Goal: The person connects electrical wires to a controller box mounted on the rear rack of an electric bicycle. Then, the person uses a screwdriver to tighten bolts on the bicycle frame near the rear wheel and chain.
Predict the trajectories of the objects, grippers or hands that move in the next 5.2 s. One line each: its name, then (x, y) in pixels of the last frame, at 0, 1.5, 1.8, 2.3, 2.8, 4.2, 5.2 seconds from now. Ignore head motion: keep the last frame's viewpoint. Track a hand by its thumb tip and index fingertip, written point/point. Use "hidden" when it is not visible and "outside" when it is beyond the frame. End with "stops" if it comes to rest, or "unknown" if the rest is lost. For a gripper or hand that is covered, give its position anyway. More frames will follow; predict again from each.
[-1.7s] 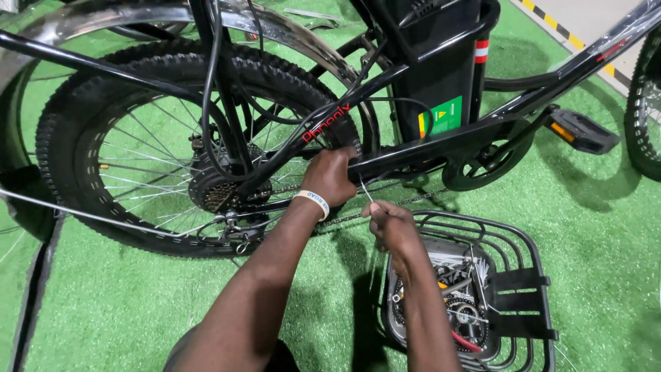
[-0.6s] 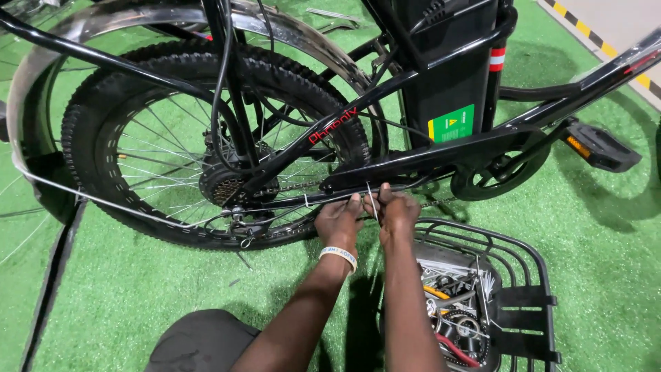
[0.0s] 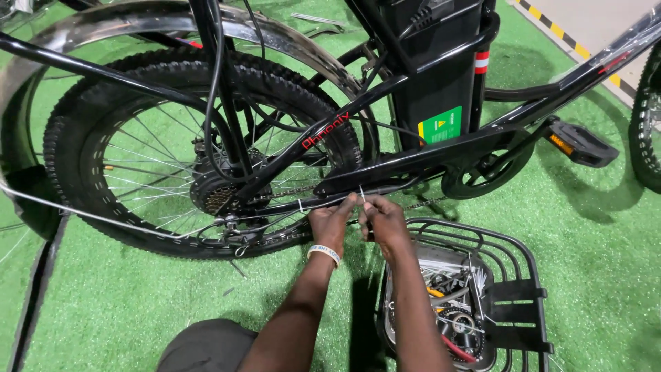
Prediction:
white zip tie: (362, 197) (366, 195) (370, 198) (374, 215) (384, 217) (375, 216) (371, 212)
red-handled metal cutters: (448, 344) (448, 344) (448, 344) (448, 344) (448, 344) (404, 236) (399, 210)
black wire basket of parts: (462, 299) (462, 299) (462, 299) (462, 299) (462, 299) (435, 299) (439, 303)
left hand: (355, 200)/(344, 196) (369, 197)/(378, 197) (371, 206)/(372, 205) (394, 279)/(384, 264) (389, 266)/(377, 251) (372, 213)/(377, 212) (374, 216)/(368, 205)
right hand: (368, 202)/(360, 200) (437, 250)/(442, 248) (442, 284)/(446, 273) (486, 287)/(486, 288) (434, 302)/(433, 286) (406, 244)/(418, 216) (402, 223)/(419, 212)

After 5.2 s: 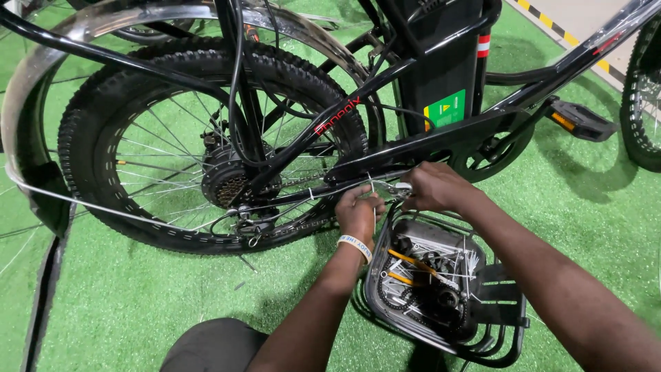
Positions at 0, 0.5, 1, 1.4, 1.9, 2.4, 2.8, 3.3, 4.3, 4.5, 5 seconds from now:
white zip tie: (373, 194) (372, 196) (372, 197) (372, 196) (373, 180) (373, 180) (373, 180) (373, 180) hidden hidden hidden
white zip tie: hidden hidden hidden hidden hidden hidden hidden hidden (421, 214) (423, 220) (437, 193)
red-handled metal cutters: (401, 189) (400, 189) (399, 188) (399, 188) (414, 212) (451, 297) (453, 302) stops
left hand: (375, 199)/(369, 189) (377, 199)/(370, 191) (378, 201)/(370, 191) (375, 199)/(369, 191) (382, 217)/(392, 217) (374, 238)/(366, 232) (384, 255)/(371, 245) (372, 248)/(360, 224) (393, 199)/(406, 172) (400, 187)/(397, 171) (393, 186)/(397, 163)
right hand: (403, 206)/(419, 194) (401, 205)/(426, 191) (402, 203)/(424, 188) (404, 203)/(425, 187) (418, 232)/(426, 223) (440, 306)/(445, 289) (440, 241)/(434, 241) (430, 256)/(432, 249) (426, 225)/(414, 232) (418, 226)/(432, 215) (423, 193)/(425, 188)

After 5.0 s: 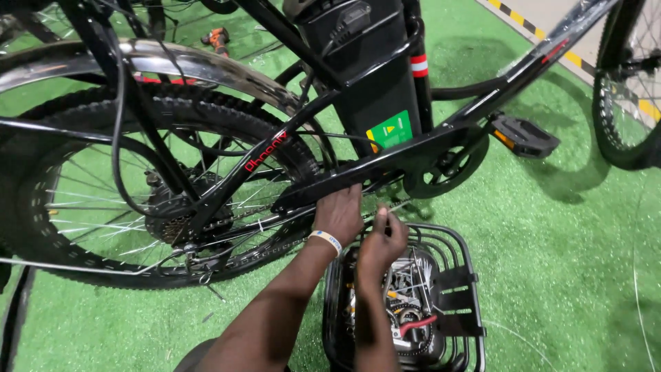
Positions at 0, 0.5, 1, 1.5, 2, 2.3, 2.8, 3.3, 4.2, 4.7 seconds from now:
white zip tie: (393, 210) (365, 213) (358, 207) (358, 204) (358, 201) (399, 198) (377, 176) (383, 182) (372, 192) (383, 203)
left hand: (353, 203)/(356, 179) (346, 204)/(357, 182) (355, 205)/(352, 184) (355, 204)/(354, 188) (352, 212)/(353, 181) (346, 211)/(354, 184) (340, 211)/(355, 185) (344, 209)/(354, 179) (343, 208)/(357, 191) (344, 208)/(351, 196)
right hand: (378, 211)/(381, 205) (375, 233)/(371, 229) (366, 215)/(362, 212) (358, 208)/(349, 204) (362, 203)/(358, 197) (368, 196)/(378, 192) (368, 185)/(367, 178) (366, 189)/(371, 177) (371, 210)/(368, 185) (364, 209)/(368, 185)

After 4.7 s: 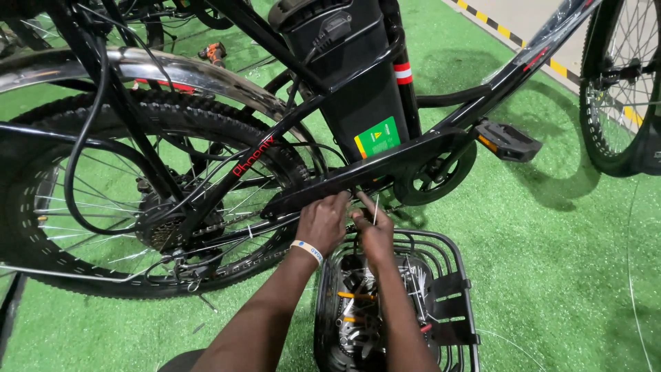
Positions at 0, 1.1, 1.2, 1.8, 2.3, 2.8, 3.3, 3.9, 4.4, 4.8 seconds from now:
white zip tie: (376, 209) (348, 208) (350, 207) (351, 205) (352, 199) (354, 209) (350, 204) (369, 200) (360, 205) (358, 209)
left hand: (338, 214)/(344, 202) (346, 213)/(345, 186) (350, 208)/(347, 183) (352, 199)/(347, 186) (340, 207)/(347, 184) (354, 205)/(345, 187) (337, 213)/(347, 192) (335, 215)/(358, 196) (345, 202)/(354, 198) (345, 210)/(345, 192)
right hand: (358, 214)/(361, 191) (350, 213)/(349, 208) (349, 209)/(351, 205) (355, 207)/(354, 210) (355, 205)/(355, 201) (355, 213)/(355, 206) (352, 206)/(354, 206) (374, 203)/(376, 194) (374, 206)/(378, 205) (383, 218)/(388, 228)

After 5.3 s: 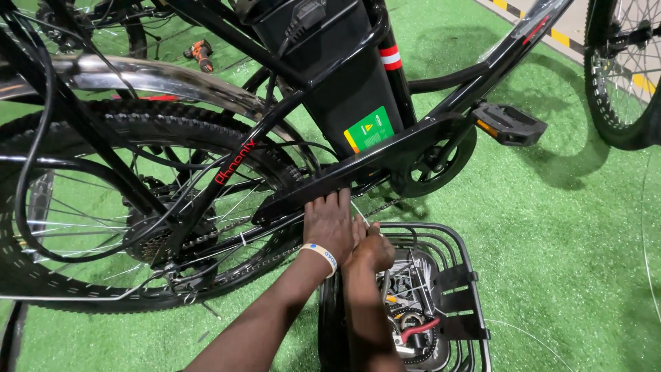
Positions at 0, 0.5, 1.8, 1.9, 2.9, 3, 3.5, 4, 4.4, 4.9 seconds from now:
white zip tie: (359, 213) (357, 215) (362, 205) (359, 211) (366, 206) (365, 207) (363, 206) (363, 204) (361, 203) (359, 197)
left hand: (355, 224)/(344, 192) (353, 219)/(342, 193) (340, 212)/(353, 206) (341, 210)/(355, 205) (346, 211)/(357, 201) (346, 210)/(357, 200) (348, 210)/(359, 201) (353, 209)/(360, 201) (333, 222)/(342, 196) (333, 220)/(347, 198)
right hand: (381, 228)/(382, 233) (368, 210)/(375, 217) (367, 205)/(371, 201) (366, 206)/(370, 202) (371, 214)/(374, 208) (371, 214)/(374, 208) (363, 210)/(367, 205) (365, 204)/(361, 207) (372, 221)/(368, 225) (371, 206)/(367, 214)

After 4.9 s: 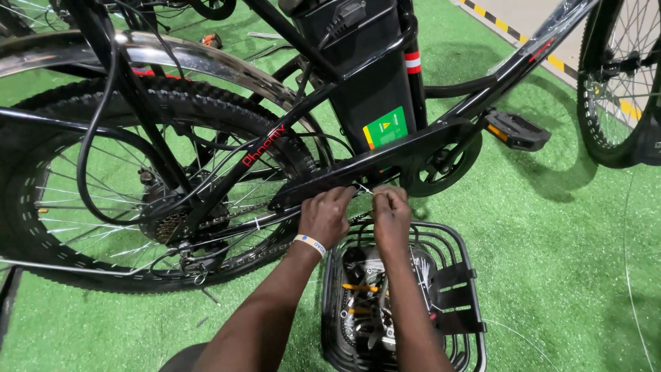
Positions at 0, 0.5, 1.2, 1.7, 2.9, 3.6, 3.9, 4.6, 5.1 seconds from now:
white zip tie: (366, 189) (363, 197) (367, 196) (363, 192) (374, 206) (360, 191) (362, 190) (362, 187) (380, 199)
left hand: (337, 211)/(352, 191) (335, 217)/(348, 191) (336, 218)/(350, 191) (337, 217)/(351, 190) (338, 211)/(350, 182) (335, 216)/(348, 181) (337, 216)/(349, 189) (338, 211)/(355, 189) (345, 215)/(359, 205)
right hand: (377, 198)/(372, 205) (381, 202)/(379, 205) (385, 203)/(385, 208) (397, 191)/(394, 200) (410, 185)/(387, 185) (395, 187)/(383, 200) (403, 178)/(389, 197) (391, 169)/(384, 186) (396, 271)/(403, 263)

